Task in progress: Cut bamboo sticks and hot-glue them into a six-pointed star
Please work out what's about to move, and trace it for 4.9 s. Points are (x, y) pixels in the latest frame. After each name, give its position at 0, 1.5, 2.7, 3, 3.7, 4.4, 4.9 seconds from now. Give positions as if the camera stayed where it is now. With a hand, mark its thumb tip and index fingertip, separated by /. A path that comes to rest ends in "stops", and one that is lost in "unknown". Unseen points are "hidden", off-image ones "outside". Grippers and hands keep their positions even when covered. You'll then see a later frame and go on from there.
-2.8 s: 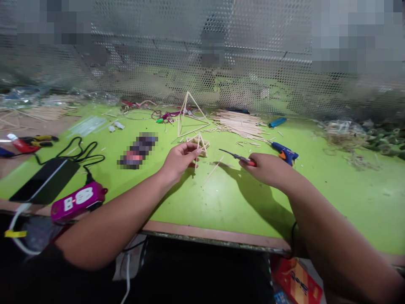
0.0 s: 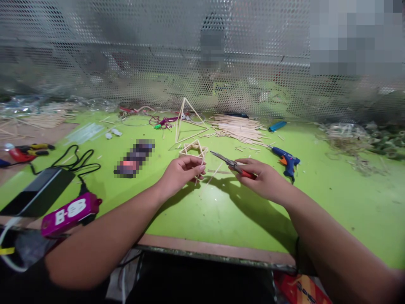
short bamboo stick: (201, 166) (204, 172) (205, 176) (205, 174) (200, 159) (208, 173) (208, 172)
left hand: (208, 168)/(204, 165) (211, 174)/(206, 174) (214, 178)/(208, 179) (213, 175)/(209, 174) (204, 164)/(202, 160) (214, 178)/(210, 174) (212, 180)/(209, 176)
right hand: (239, 177)/(234, 180) (234, 175)/(242, 173) (240, 176)/(250, 182) (242, 172)/(250, 175) (243, 173)/(246, 170) (240, 178)/(241, 177) (240, 179)/(243, 179)

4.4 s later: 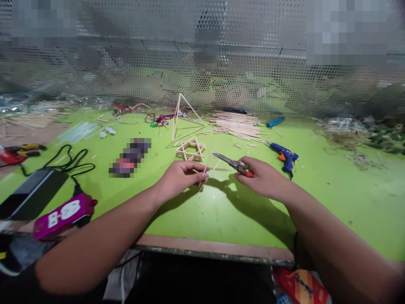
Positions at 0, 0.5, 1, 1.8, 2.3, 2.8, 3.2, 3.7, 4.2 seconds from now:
short bamboo stick: (205, 171) (206, 170) (206, 170) (205, 171) (204, 170) (192, 161) (195, 163) (197, 163) (201, 167)
left hand: (211, 176)/(208, 172) (210, 178)/(207, 174) (208, 177)/(205, 174) (210, 179)/(205, 178) (210, 176)/(205, 173) (197, 162)/(202, 161) (199, 159)/(200, 155) (202, 161)/(198, 158) (208, 168)/(205, 162)
right hand: (238, 176)/(239, 174) (238, 176)/(240, 176) (239, 177)/(246, 181) (240, 176)/(247, 182) (244, 170)/(249, 174) (244, 169)/(249, 166) (241, 168)/(250, 176) (238, 168)/(242, 174) (237, 167)/(242, 175)

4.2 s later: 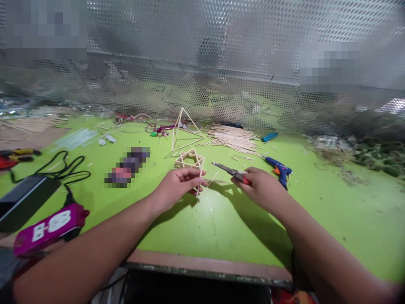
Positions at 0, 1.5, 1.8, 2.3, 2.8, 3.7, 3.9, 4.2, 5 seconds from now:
red-handled pruning shears: (235, 175) (234, 171) (234, 171) (235, 166) (233, 169) (232, 178) stops
left hand: (208, 179)/(205, 173) (210, 184)/(204, 185) (206, 179)/(202, 182) (199, 176)/(198, 179) (204, 179)/(202, 182) (207, 181)/(202, 179) (207, 183)/(204, 180) stops
right hand: (235, 179)/(240, 187) (242, 178)/(243, 172) (241, 178)/(243, 173) (245, 173)/(243, 164) (244, 172)/(242, 164) (226, 186)/(234, 195) (225, 188)/(240, 197) (225, 188)/(246, 195) (225, 184)/(240, 192)

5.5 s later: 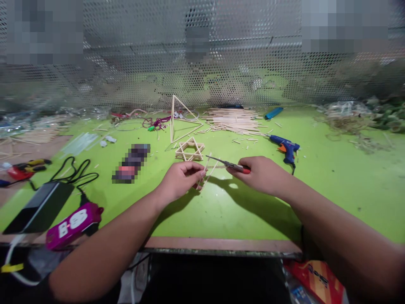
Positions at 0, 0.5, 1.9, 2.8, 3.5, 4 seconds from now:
short bamboo stick: (204, 170) (202, 168) (191, 155) (193, 157) (194, 157) (185, 154)
six-pointed bamboo stick star: (185, 152) (185, 152) (185, 152) (185, 152) (189, 154) (192, 156)
left hand: (208, 173)/(205, 172) (208, 172)/(204, 171) (179, 154)/(188, 149) (181, 160)/(183, 161) (185, 165)/(182, 157) (182, 157)/(182, 155)
right hand: (226, 169)/(246, 178) (229, 163)/(248, 173) (204, 154)/(202, 157) (207, 153)/(203, 155) (209, 153)/(205, 154) (208, 144)/(208, 146)

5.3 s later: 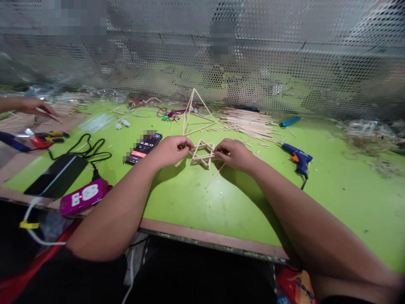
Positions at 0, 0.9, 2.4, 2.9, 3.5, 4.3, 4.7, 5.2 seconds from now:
red-handled pruning shears: hidden hidden hidden hidden (251, 155) (254, 143) (240, 162) (241, 164)
short bamboo stick: (202, 156) (203, 157) (203, 158) (212, 156) (208, 154) (209, 157) (210, 158) (210, 160)
left hand: (188, 150)/(193, 149) (198, 160)/(197, 158) (199, 158)/(197, 159) (215, 167)/(212, 163) (215, 156)/(209, 155) (215, 157)/(210, 156) (216, 160)/(212, 159) (216, 164)/(212, 162)
right hand: (217, 153)/(215, 155) (218, 155)/(215, 156) (224, 148)/(220, 151) (228, 149)/(225, 146) (257, 163)/(257, 164) (262, 168)/(255, 164) (249, 178)/(238, 177) (251, 180)/(235, 176)

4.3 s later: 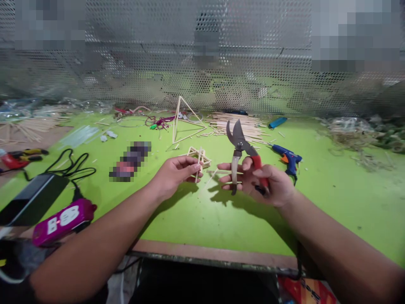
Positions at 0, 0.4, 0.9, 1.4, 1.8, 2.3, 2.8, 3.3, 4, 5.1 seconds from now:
red-handled pruning shears: (242, 150) (231, 168) (232, 171) (232, 173) (232, 174) (233, 176) (236, 170) (237, 169) (242, 168) (256, 169)
short bamboo stick: (199, 166) (200, 167) (201, 169) (201, 171) (202, 173) (202, 175) (201, 176) (200, 169) (197, 167) (194, 164)
left hand: (204, 166)/(200, 165) (206, 169)/(202, 168) (207, 173)/(203, 171) (206, 174)/(203, 172) (208, 177)/(204, 174) (210, 179)/(205, 178) (210, 178)/(203, 176) (206, 171)/(201, 169) (203, 166)/(198, 164) (186, 172)/(187, 162)
right hand: (252, 175)/(245, 172) (241, 184)/(230, 185) (244, 187)/(227, 184) (241, 186)/(237, 176) (236, 184)/(237, 186) (239, 185)/(240, 189) (240, 179)/(245, 183) (245, 180)/(245, 179) (246, 176)/(250, 175) (211, 161)/(205, 163)

